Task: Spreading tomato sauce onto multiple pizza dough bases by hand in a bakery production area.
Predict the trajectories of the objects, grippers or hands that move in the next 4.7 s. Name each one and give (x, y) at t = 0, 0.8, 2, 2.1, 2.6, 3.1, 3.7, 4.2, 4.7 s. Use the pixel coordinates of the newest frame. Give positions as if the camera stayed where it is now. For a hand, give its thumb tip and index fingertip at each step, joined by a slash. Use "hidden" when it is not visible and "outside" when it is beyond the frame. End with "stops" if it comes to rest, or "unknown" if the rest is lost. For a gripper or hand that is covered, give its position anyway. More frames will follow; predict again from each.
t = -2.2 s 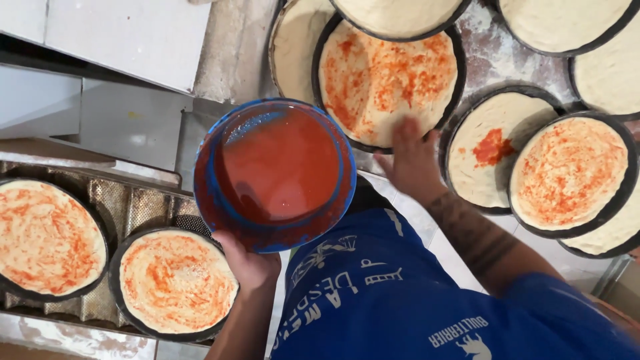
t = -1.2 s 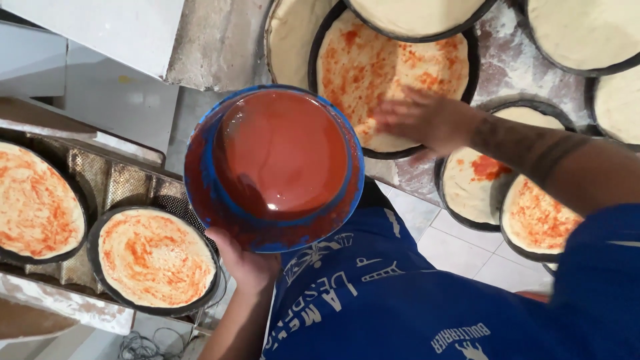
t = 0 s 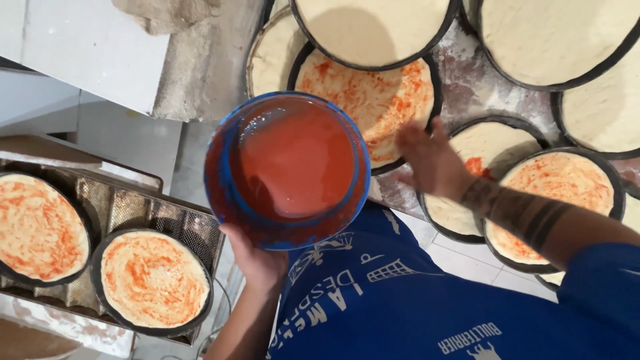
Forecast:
blue bowl of tomato sauce: (287, 170) (296, 145) (286, 110) (285, 120) (274, 132) (275, 133) (270, 134) (271, 135) (304, 114)
left hand: (218, 220)/(233, 183) (227, 194)/(218, 153) (232, 163)/(240, 139) (231, 173)/(241, 148) (211, 186)/(230, 150) (211, 188)/(232, 155) (204, 185)/(224, 153) (203, 185)/(229, 154) (263, 182)/(248, 152)
right hand: (390, 180)/(392, 138) (304, 133)/(307, 120) outside (350, 33)/outside outside outside (328, 50)/(303, 1) outside outside

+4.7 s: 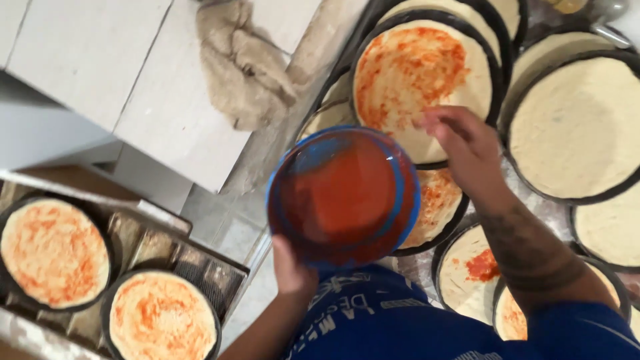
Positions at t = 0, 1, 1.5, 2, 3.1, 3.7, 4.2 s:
blue bowl of tomato sauce: (343, 196) (341, 177) (324, 192) (321, 199) (317, 193) (329, 204) (329, 206)
left hand: (297, 255)/(286, 222) (281, 219)/(278, 190) (265, 239)/(279, 205) (261, 244)/(277, 205) (260, 240)/(270, 206) (267, 245)/(280, 207) (265, 247)/(281, 209)
right hand: (431, 129)/(422, 117) (429, 132)/(415, 138) (436, 124)/(448, 91) (430, 140)/(435, 118) (436, 120)/(424, 138) (416, 90)/(436, 51) (427, 93)/(468, 70)

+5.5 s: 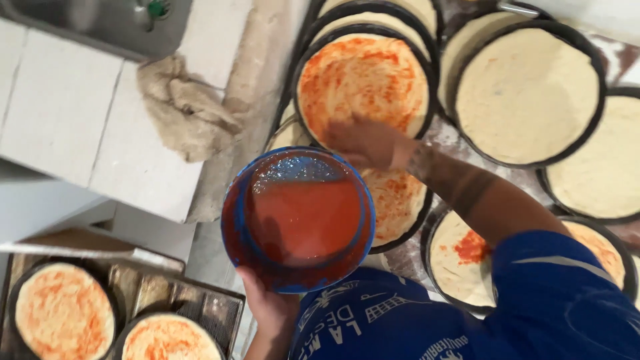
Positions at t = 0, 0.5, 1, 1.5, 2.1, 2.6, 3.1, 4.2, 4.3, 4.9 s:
blue bowl of tomato sauce: (298, 219) (376, 177) (460, 124) (457, 109) (389, 144) (375, 163) (381, 168) (382, 176) (381, 179) (383, 184)
left hand: (242, 267)/(259, 227) (311, 206)/(314, 184) (403, 151)/(386, 125) (408, 130)/(384, 116) (334, 173)/(337, 152) (319, 190)/(324, 168) (323, 191)/(331, 177) (324, 206)/(328, 180) (322, 207)/(328, 182) (323, 211)/(330, 191)
right hand: (341, 156)/(326, 136) (444, 177)/(436, 170) (436, 130)/(441, 135) (551, 55)/(576, 64) (490, 118)/(516, 85) (516, 52)/(546, 39) (537, 48)/(564, 38) (497, 97)/(522, 74) (493, 82)/(522, 49) (495, 90)/(503, 87)

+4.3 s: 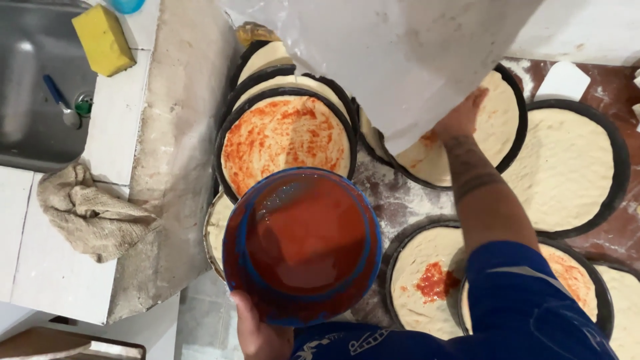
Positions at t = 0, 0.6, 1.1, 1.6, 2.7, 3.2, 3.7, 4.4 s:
blue bowl of tomato sauce: (302, 246) (312, 246) (319, 247) (321, 240) (367, 215) (338, 216) (336, 223) (331, 228)
left hand: (233, 294)/(252, 257) (244, 292)/(262, 261) (249, 290)/(267, 264) (263, 282)/(270, 254) (308, 247)/(312, 217) (278, 251)/(290, 222) (274, 254)/(289, 229) (263, 259)/(279, 237)
right hand: (421, 116)/(439, 82) (417, 127)/(427, 121) (431, 195)/(418, 151) (450, 117)/(480, 98) (388, 199)/(396, 214) (406, 166)/(419, 130) (420, 136)/(452, 110) (424, 167)/(458, 142)

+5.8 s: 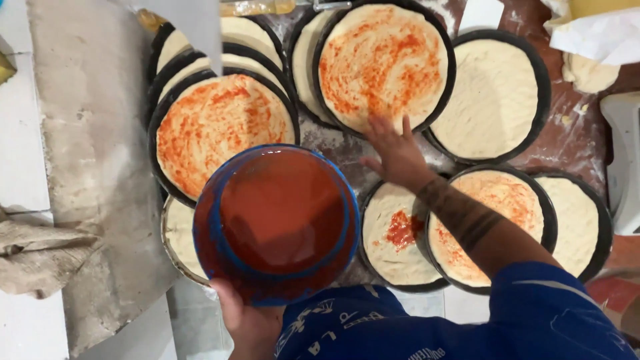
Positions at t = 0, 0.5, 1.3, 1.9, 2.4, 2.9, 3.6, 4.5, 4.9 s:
blue bowl of tomato sauce: (277, 224) (276, 233) (269, 242) (336, 310) (414, 353) (481, 221) (440, 186) (435, 248) (442, 248)
left hand: (212, 282)/(230, 237) (209, 293)/(227, 248) (207, 306)/(216, 262) outside/(291, 313) outside/(344, 336) (455, 269)/(416, 246) (422, 238)/(398, 225) (433, 319)/(404, 281) (438, 316)/(406, 280)
right hand: (362, 159)/(362, 129) (391, 138)/(405, 119) (388, 106)/(407, 93) (504, 249)/(474, 244) (419, 324)/(411, 307) (450, 213)/(454, 209) (488, 94)/(483, 99) (455, 135)/(442, 107) (477, 127)/(459, 100)

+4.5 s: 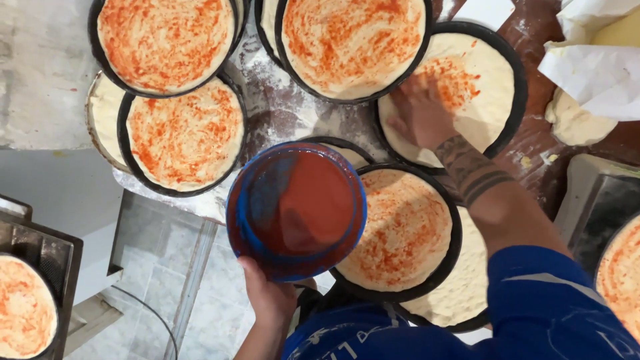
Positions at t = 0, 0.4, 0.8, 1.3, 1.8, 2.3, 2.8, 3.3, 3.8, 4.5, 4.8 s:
blue bowl of tomato sauce: (296, 211) (301, 212) (301, 213) (304, 214) (313, 219) (314, 229) (324, 211) (365, 181) (342, 181) (323, 191) (321, 191)
left hand: (241, 262)/(255, 228) (244, 261)/(256, 228) (244, 261)/(257, 227) (246, 262)/(262, 224) (252, 267)/(266, 227) (252, 273)/(267, 236) (262, 253)/(277, 220) (297, 215)/(294, 188) (283, 217)/(280, 190) (263, 230)/(281, 198) (260, 234)/(281, 201)
right hand: (386, 120)/(392, 90) (412, 122)/(410, 88) (427, 172)/(411, 142) (420, 81)/(449, 48) (431, 102)/(471, 79) (427, 122)/(469, 100) (459, 144)/(466, 137) (363, 194)/(371, 186) (452, 134)/(443, 140) (437, 142)/(467, 122) (405, 150)/(410, 139)

